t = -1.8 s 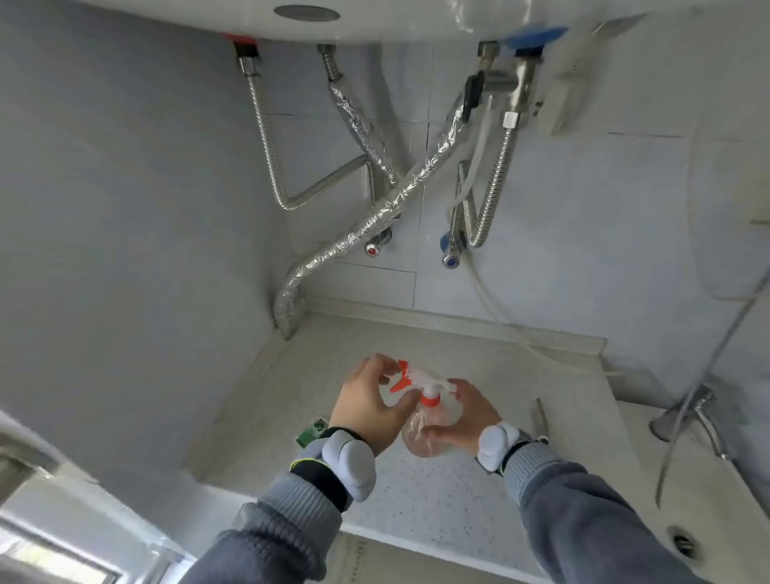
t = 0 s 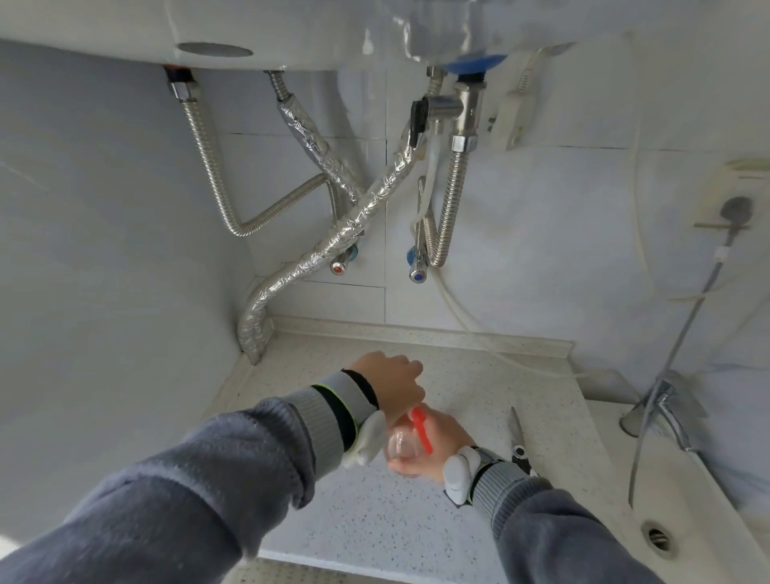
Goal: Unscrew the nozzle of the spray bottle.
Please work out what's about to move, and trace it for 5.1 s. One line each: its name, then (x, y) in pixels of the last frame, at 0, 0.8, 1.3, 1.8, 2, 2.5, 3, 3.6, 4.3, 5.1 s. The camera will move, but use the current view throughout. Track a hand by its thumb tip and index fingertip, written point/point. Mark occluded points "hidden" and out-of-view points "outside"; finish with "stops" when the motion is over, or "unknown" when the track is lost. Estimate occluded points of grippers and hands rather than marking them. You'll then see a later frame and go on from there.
clear pink spray bottle body: (404, 446) (405, 448) (401, 455) (409, 455) (411, 456) (409, 454) (404, 454) (408, 467) (415, 456) (407, 458)
white and red spray nozzle: (417, 419) (409, 417) (409, 434) (416, 393) (413, 425) (415, 419) (414, 421) (419, 421) (409, 394) (395, 367)
left hand: (409, 413)/(403, 395) (410, 410)/(399, 393) (402, 401)/(416, 390) (422, 401)/(406, 383) (425, 396)/(412, 368) (421, 404)/(408, 390) (397, 393)/(420, 370) (417, 437)/(423, 427) (428, 423)/(397, 370) (421, 398)/(410, 385)
right hand: (386, 465)/(394, 426) (387, 471)/(396, 429) (385, 476)/(404, 434) (389, 477)/(400, 431) (388, 476)/(406, 436) (390, 476)/(399, 432) (387, 477)/(401, 425) (392, 476)/(389, 416) (389, 464)/(399, 428) (385, 480)/(395, 435)

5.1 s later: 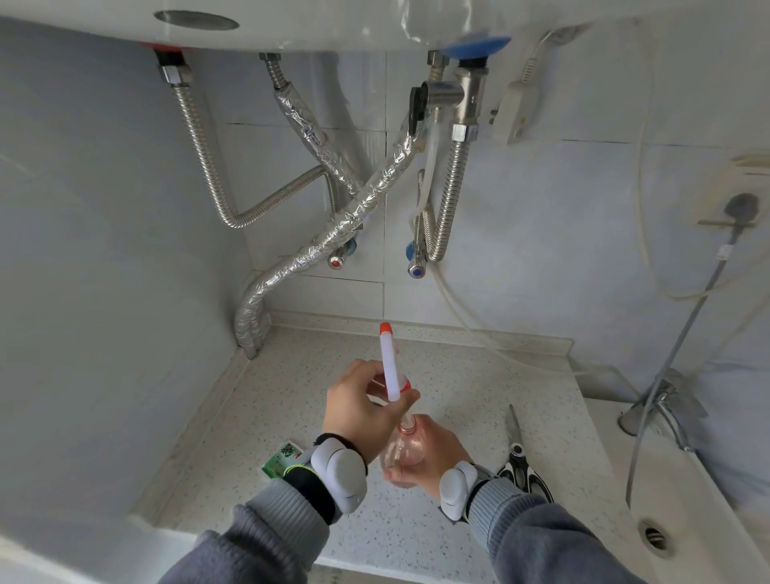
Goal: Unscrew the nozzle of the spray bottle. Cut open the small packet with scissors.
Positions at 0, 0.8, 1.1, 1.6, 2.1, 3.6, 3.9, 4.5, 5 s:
white and red spray nozzle: (391, 364) (393, 342) (452, 362) (485, 393) (460, 419) (468, 422) stops
black-handled scissors: (517, 454) (517, 454) (517, 454) (517, 454) (517, 454) (520, 464) (529, 466) (538, 452) (495, 427)
left hand: (418, 395)/(407, 382) (416, 363)/(405, 363) (468, 394)/(461, 362) (475, 418)/(459, 390) (424, 398)/(427, 387) (450, 437)/(448, 424) (493, 448)/(494, 439) (500, 455)/(500, 442) (489, 431)/(470, 453)
right hand: (381, 477)/(391, 432) (431, 365)/(416, 369) (449, 376)/(445, 386) (476, 408)/(489, 433) (446, 419)/(468, 444) (506, 471)/(527, 464) (513, 487)/(538, 473) (526, 475)/(545, 468) (484, 461)/(504, 446)

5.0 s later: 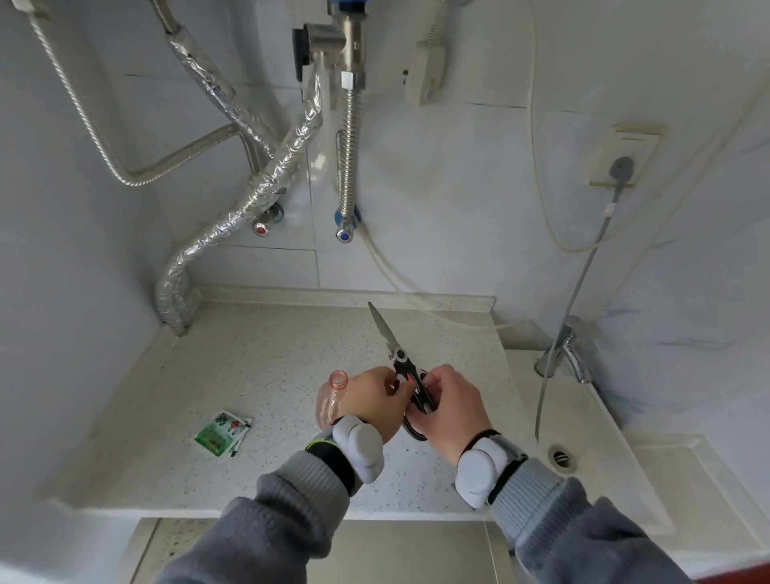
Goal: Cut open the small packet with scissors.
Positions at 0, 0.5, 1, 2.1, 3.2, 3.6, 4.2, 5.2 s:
black-handled scissors: (403, 364) (358, 361) (263, 367) (269, 372) (353, 380) (357, 385) (362, 388) (443, 412)
small green and white packet: (221, 434) (221, 434) (221, 434) (220, 414) (333, 373) (333, 372) (339, 375) (335, 382)
left hand: (409, 376)/(393, 397) (386, 379)/(369, 400) (301, 374)/(303, 390) (214, 413)/(211, 410) (335, 353)/(332, 361) (326, 350)/(328, 348) (337, 355)/(330, 350) (335, 365)/(326, 352)
right hand: (406, 402)/(423, 388) (382, 397)/(398, 384) (344, 371)/(369, 375) (347, 395)/(371, 388) (386, 416)/(412, 413) (384, 421)/(411, 420) (387, 427)/(407, 431) (452, 453)/(476, 459)

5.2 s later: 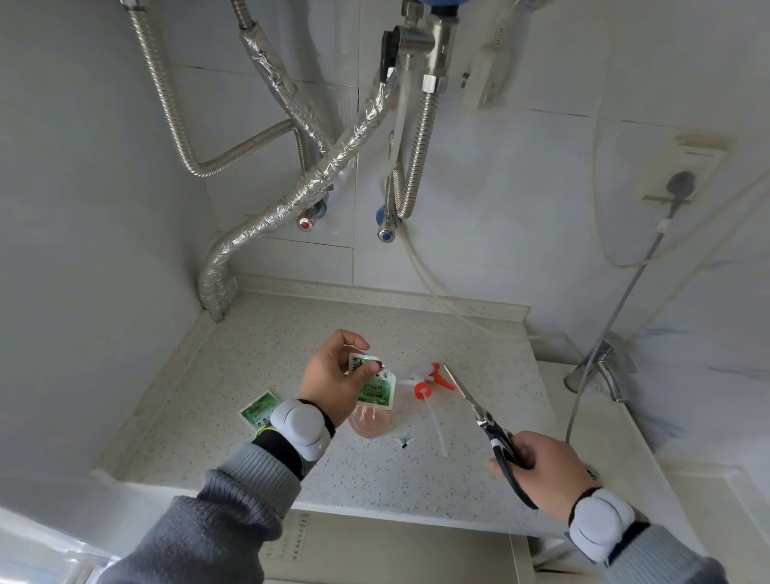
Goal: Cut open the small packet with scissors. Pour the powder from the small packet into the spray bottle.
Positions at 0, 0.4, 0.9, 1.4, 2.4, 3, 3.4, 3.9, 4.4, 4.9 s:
black-handled scissors: (486, 421) (510, 413) (516, 409) (512, 412) (494, 424) (476, 464) stops
small green and white packet: (373, 382) (406, 404) (439, 424) (443, 427) (435, 437) (387, 388) (354, 379) (343, 362) (351, 360) (349, 364)
left hand: (374, 364)/(366, 351) (409, 387)/(403, 385) (441, 401)/(433, 399) (445, 406)/(440, 407) (434, 417)/(428, 418) (381, 372)/(378, 373) (351, 361)/(342, 360) (351, 365)/(336, 355) (350, 363)/(345, 363) (346, 361)/(342, 360)
right hand: (486, 463)/(510, 470) (505, 427)/(531, 457) (514, 428)/(531, 446) (510, 437)/(529, 451) (495, 453)/(508, 459) (386, 352)/(391, 365) (332, 348)/(351, 360) (342, 341)/(341, 347) (367, 346)/(366, 349) (361, 350)/(355, 343)

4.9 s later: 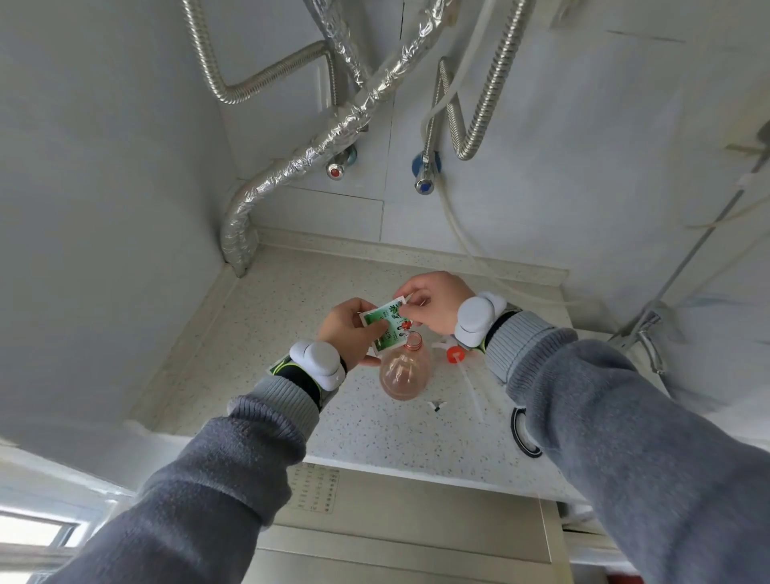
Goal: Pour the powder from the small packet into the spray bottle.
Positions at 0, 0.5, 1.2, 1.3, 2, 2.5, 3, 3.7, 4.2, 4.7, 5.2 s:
small green and white packet: (387, 325) (396, 325) (400, 319) (400, 319) (408, 315) (411, 316) (411, 314) (412, 313) (412, 314) stops
left hand: (384, 322)/(379, 320) (391, 320)/(387, 316) (393, 312)/(390, 309) (393, 312)/(390, 309) (399, 310)/(397, 306) (400, 309)/(399, 304) (400, 315)/(398, 309) (403, 318)/(402, 313) (404, 323)/(402, 314) (403, 330)/(404, 322) (404, 327)/(402, 325)
right hand: (400, 311)/(393, 303) (411, 314)/(407, 307) (414, 314)/(410, 303) (414, 314)/(410, 303) (412, 318)/(411, 309) (415, 317)/(414, 307) (418, 319)/(417, 309) (418, 318)/(418, 308) (418, 318)/(418, 309) (419, 323)/(420, 314) (419, 324)/(418, 314)

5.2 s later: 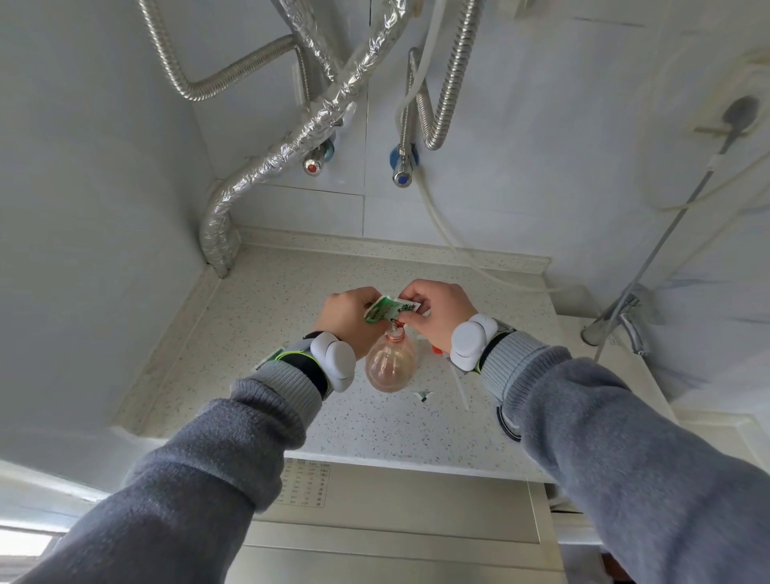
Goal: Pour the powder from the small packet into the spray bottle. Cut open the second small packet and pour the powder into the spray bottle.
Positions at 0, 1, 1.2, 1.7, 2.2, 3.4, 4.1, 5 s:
small green and white packet: (391, 311) (384, 314) (393, 308) (445, 388) (437, 421) (421, 431) hidden hidden
left hand: (385, 319)/(384, 317) (372, 305)/(373, 316) (369, 304)/(375, 319) (347, 357)/(358, 369) (366, 361)/(375, 372) (254, 361)/(253, 364) (209, 376)/(205, 375) (279, 348)/(276, 335)
right hand: (401, 315)/(399, 305) (396, 306)/(391, 303) (408, 302)/(403, 302) (458, 371)/(456, 378) (444, 399)/(441, 400) (289, 314)/(288, 319) (275, 361)/(284, 341) (261, 341)/(271, 340)

